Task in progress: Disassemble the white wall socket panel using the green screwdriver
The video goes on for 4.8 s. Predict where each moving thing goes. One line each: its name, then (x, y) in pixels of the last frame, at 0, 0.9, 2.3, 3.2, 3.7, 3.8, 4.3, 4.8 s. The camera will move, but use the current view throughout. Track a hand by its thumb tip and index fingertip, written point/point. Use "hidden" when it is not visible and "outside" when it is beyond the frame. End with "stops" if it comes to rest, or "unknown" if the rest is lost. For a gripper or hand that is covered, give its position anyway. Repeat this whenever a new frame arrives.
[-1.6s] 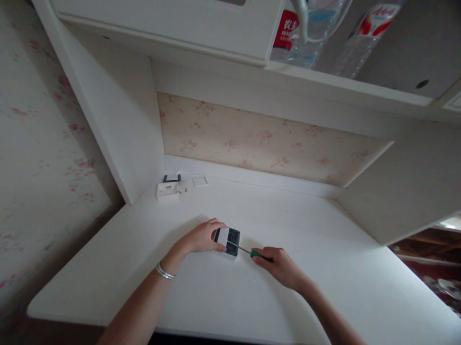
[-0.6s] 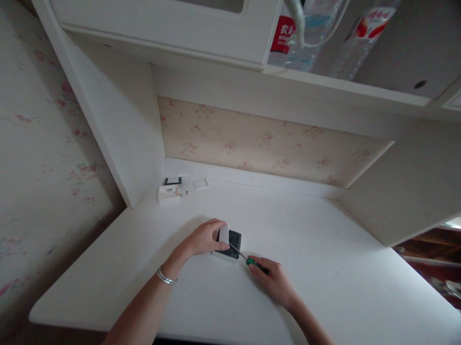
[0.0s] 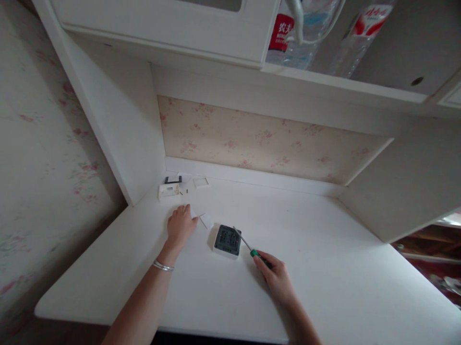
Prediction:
green screwdriver: (254, 253) (253, 252) (274, 220) (255, 212) (245, 195) (244, 193) (238, 198) (244, 203)
white socket box with dark inner panel: (228, 241) (228, 241) (236, 234) (236, 232) (236, 223) stops
white switch cover plate: (207, 220) (208, 216) (213, 191) stops
left hand: (195, 217)/(190, 208) (210, 220)/(209, 211) (232, 251)/(230, 221) (233, 243)/(231, 214) (253, 200)/(252, 179) (251, 200)/(251, 179) (238, 183)/(240, 179) (247, 193)/(247, 189)
right hand: (256, 257)/(251, 254) (255, 257)/(252, 253) (288, 199)/(285, 204) (259, 192)/(254, 204) (258, 183)/(245, 187) (254, 184)/(243, 185) (239, 251)/(251, 218) (233, 251)/(242, 220)

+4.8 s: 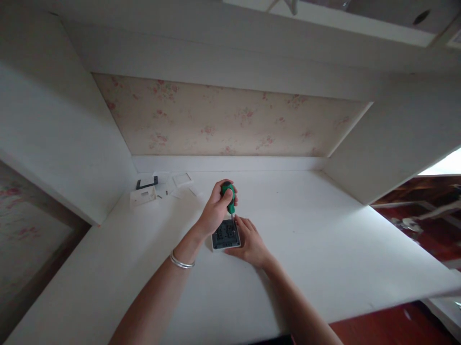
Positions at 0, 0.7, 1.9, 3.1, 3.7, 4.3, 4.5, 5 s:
green screwdriver: (230, 202) (237, 207) (237, 209) (239, 210) (241, 212) (241, 208) (243, 207) (249, 214)
left hand: (233, 190)/(233, 184) (237, 195)/(243, 186) (239, 200)/(242, 193) (243, 208)/(254, 190) (246, 209)/(255, 196) (251, 205)/(247, 192) (249, 209)/(257, 186) (245, 216)/(265, 198)
right hand: (227, 253)/(233, 216) (226, 252)/(230, 220) (229, 259)/(230, 222) (225, 256)/(229, 226) stops

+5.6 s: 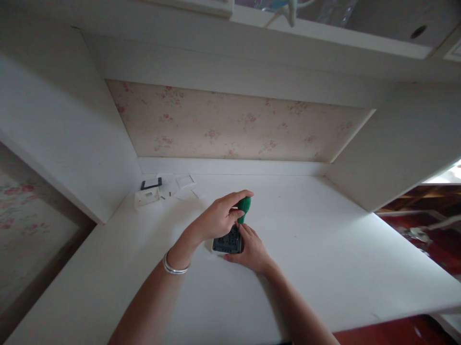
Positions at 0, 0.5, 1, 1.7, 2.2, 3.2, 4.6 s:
left hand: (240, 212)/(254, 195) (248, 214)/(256, 195) (246, 204)/(250, 187) (248, 212)/(255, 200) (244, 204)/(249, 185) (246, 207)/(247, 196) (243, 205)/(251, 193)

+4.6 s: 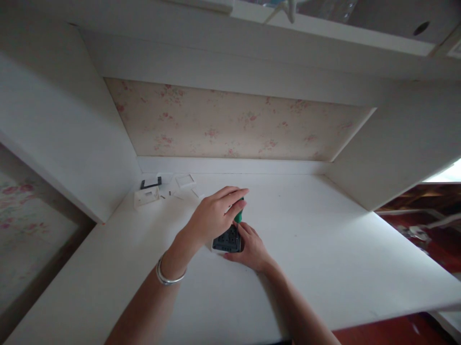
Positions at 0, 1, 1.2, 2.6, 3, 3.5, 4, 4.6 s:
left hand: (243, 204)/(251, 192) (242, 209)/(245, 192) (235, 206)/(243, 190) (236, 211)/(244, 194) (249, 212)/(244, 196) (245, 209)/(251, 199) (238, 209)/(252, 190) (246, 208)/(247, 189)

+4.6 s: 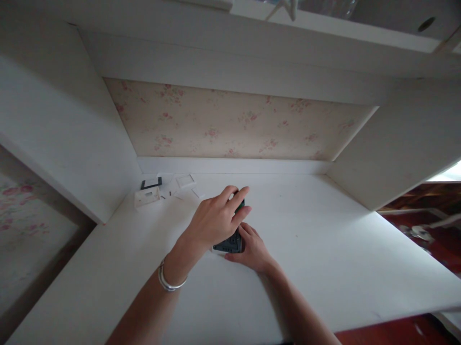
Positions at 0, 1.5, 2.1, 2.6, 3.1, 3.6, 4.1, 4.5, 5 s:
green screwdriver: (239, 208) (241, 211) (239, 210) (236, 210) (242, 210) (240, 211) (236, 208) (216, 205) (224, 209)
left hand: (248, 209)/(249, 189) (246, 207)/(253, 194) (256, 210)/(242, 196) (254, 209)/(238, 199) (251, 208)/(249, 196) (244, 204)/(250, 193) (255, 208)/(240, 196) (225, 187)/(223, 188) (237, 196)/(234, 199)

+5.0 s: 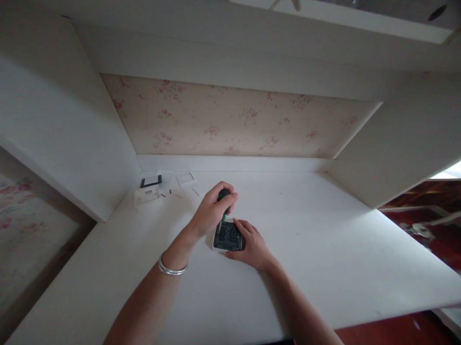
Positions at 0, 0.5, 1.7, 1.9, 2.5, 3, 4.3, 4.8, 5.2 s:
green screwdriver: (224, 207) (220, 205) (227, 209) (220, 207) (215, 204) (220, 206) (221, 202) (223, 201) (221, 205)
left hand: (238, 194)/(234, 197) (234, 189)/(228, 200) (234, 203)/(240, 197) (225, 204)/(230, 196) (222, 201)/(215, 192) (222, 207)/(232, 187) (227, 204)/(224, 191) (232, 198)/(236, 187) (226, 211)/(235, 196)

